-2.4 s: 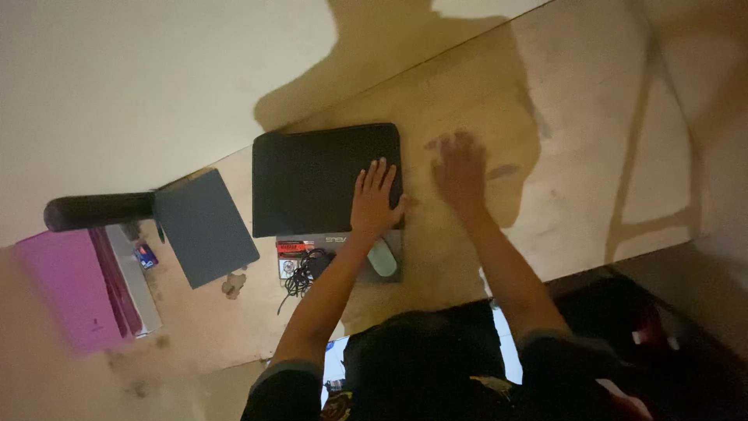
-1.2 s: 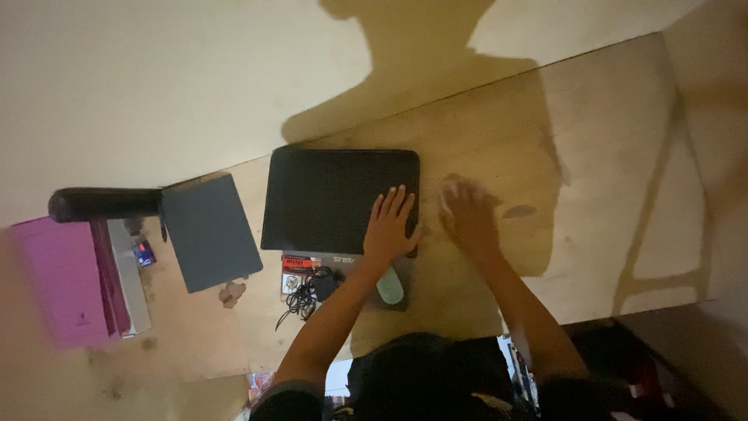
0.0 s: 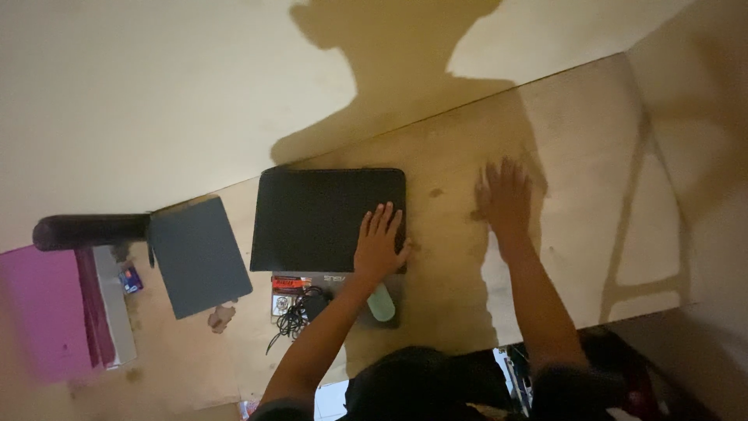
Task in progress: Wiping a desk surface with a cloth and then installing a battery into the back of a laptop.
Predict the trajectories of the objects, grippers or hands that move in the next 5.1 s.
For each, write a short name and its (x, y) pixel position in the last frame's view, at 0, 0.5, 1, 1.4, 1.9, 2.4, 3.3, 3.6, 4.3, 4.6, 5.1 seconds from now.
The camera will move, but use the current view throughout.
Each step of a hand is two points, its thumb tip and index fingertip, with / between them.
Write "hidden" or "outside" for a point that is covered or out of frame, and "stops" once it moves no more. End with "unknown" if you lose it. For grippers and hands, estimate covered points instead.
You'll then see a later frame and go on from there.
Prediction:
small white wiping cloth: (498, 181) (441, 189) (509, 169) (437, 170) (521, 158) (446, 178) (474, 160) (565, 144) (553, 194) (611, 146) (508, 168)
right hand: (479, 186)/(490, 163) (424, 199)/(426, 175) (487, 167)/(499, 146) (419, 184)/(422, 155) (500, 161)/(512, 136) (429, 193)/(430, 167) (458, 171)/(461, 144) (536, 150)/(558, 124) (522, 191)/(538, 170) (593, 145)/(615, 125) (490, 173)/(498, 153)

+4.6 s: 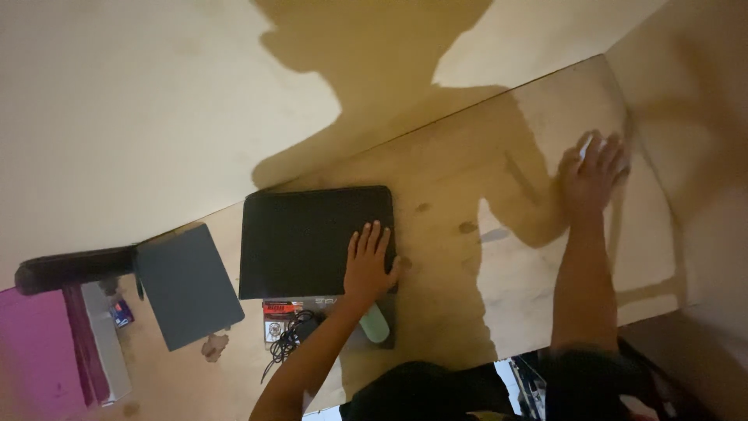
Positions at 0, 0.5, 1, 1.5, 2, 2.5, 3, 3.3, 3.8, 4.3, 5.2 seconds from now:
small white wiping cloth: (596, 153) (494, 182) (597, 120) (477, 182) (611, 244) (475, 290) (539, 300) (453, 327) (515, 329) (433, 313) (439, 309)
right hand: (577, 154)/(598, 132) (475, 188)/(483, 167) (574, 118)/(595, 99) (461, 192)/(466, 166) (588, 239)/(620, 222) (451, 289)/(460, 269) (513, 295)/(536, 272) (428, 328)/(435, 310) (494, 327)/(510, 308) (408, 312)/(415, 293) (413, 312)/(420, 293)

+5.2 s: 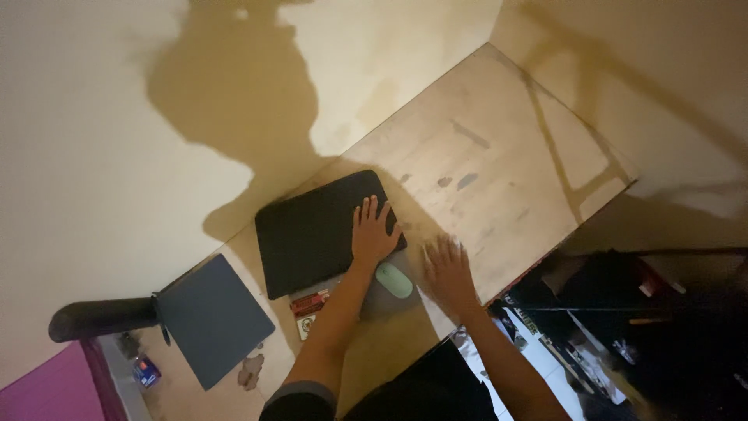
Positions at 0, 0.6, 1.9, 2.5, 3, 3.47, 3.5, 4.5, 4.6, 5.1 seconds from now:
small white wiping cloth: (444, 253) (465, 213) (464, 254) (460, 188) (514, 208) (483, 175) (479, 180) (468, 197) (482, 202) (532, 159)
right hand: (425, 265)/(424, 244) (447, 220)/(450, 195) (446, 261)/(443, 242) (443, 196)/(445, 175) (488, 221)/(493, 196) (465, 184)/(470, 166) (461, 189)/(465, 170) (455, 211)/(451, 187) (470, 218)/(467, 195) (509, 166)/(518, 143)

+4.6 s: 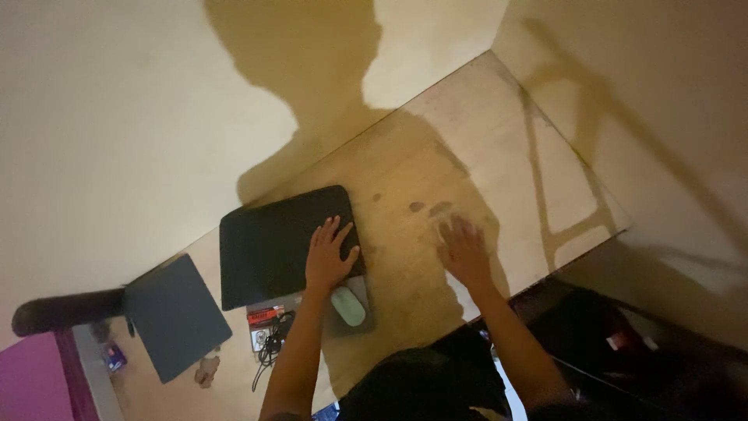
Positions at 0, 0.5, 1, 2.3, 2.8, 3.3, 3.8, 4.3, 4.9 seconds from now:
small white wiping cloth: (456, 232) (517, 192) (506, 248) (527, 192) (529, 227) (548, 167) (513, 117) (479, 94) (435, 160)
left hand: (357, 247)/(351, 224) (358, 245)/(352, 222) (426, 231)/(405, 210) (421, 234)/(406, 214) (422, 237)/(403, 214) stops
right hand: (442, 246)/(441, 222) (491, 196)/(504, 172) (478, 257)/(483, 231) (505, 198)/(520, 173) (507, 233)/(523, 207) (525, 169)/(544, 149) (494, 128)/(505, 102) (453, 106)/(463, 81) (418, 172)/(413, 154)

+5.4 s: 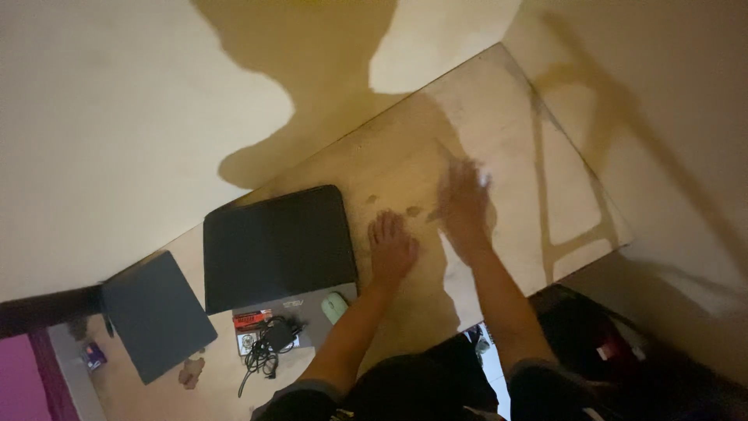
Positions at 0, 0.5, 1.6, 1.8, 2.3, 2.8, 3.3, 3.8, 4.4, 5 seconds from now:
small white wiping cloth: (470, 179) (537, 215) (574, 216) (572, 186) (517, 108) (435, 128) (482, 166) (441, 227) (532, 238) (471, 276)
right hand: (426, 217)/(451, 166) (516, 220)/(531, 194) (546, 216)/(569, 196) (546, 189)/(568, 167) (496, 117)/(511, 93) (413, 141)/(419, 117) (452, 175)/(458, 155) (418, 242)/(427, 218) (508, 244)/(523, 220) (445, 283)/(454, 258)

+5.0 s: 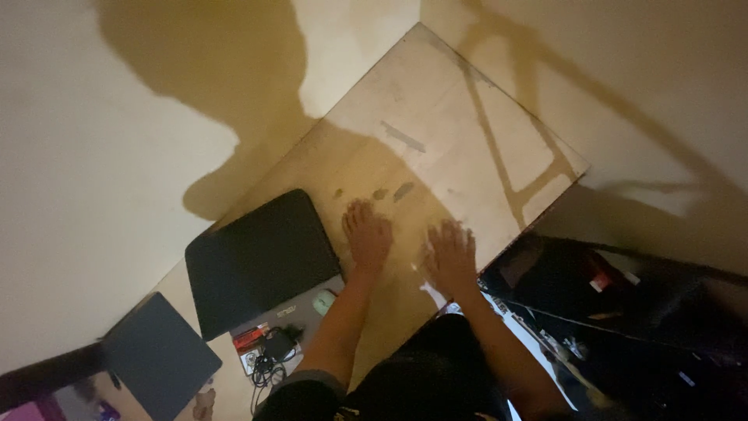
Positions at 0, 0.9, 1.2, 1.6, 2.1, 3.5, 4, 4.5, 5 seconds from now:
small white wiping cloth: (450, 237) (459, 220) (507, 165) (491, 120) (431, 73) (427, 253) (419, 301) (427, 349) (403, 359)
left hand: (382, 221)/(367, 203) (385, 221)/(368, 202) (388, 220)/(370, 201) (388, 219)/(372, 201) (387, 219)/(371, 201) (379, 218)/(367, 201) (418, 303)/(421, 289) (421, 357)/(420, 328) (404, 385)/(398, 354)
right hand: (428, 251)/(429, 224) (438, 233)/(442, 206) (486, 173)/(500, 147) (472, 127)/(483, 103) (414, 87)/(422, 63) (403, 270)/(404, 243) (416, 302)/(415, 292) (438, 348)/(429, 336) (419, 354)/(405, 343)

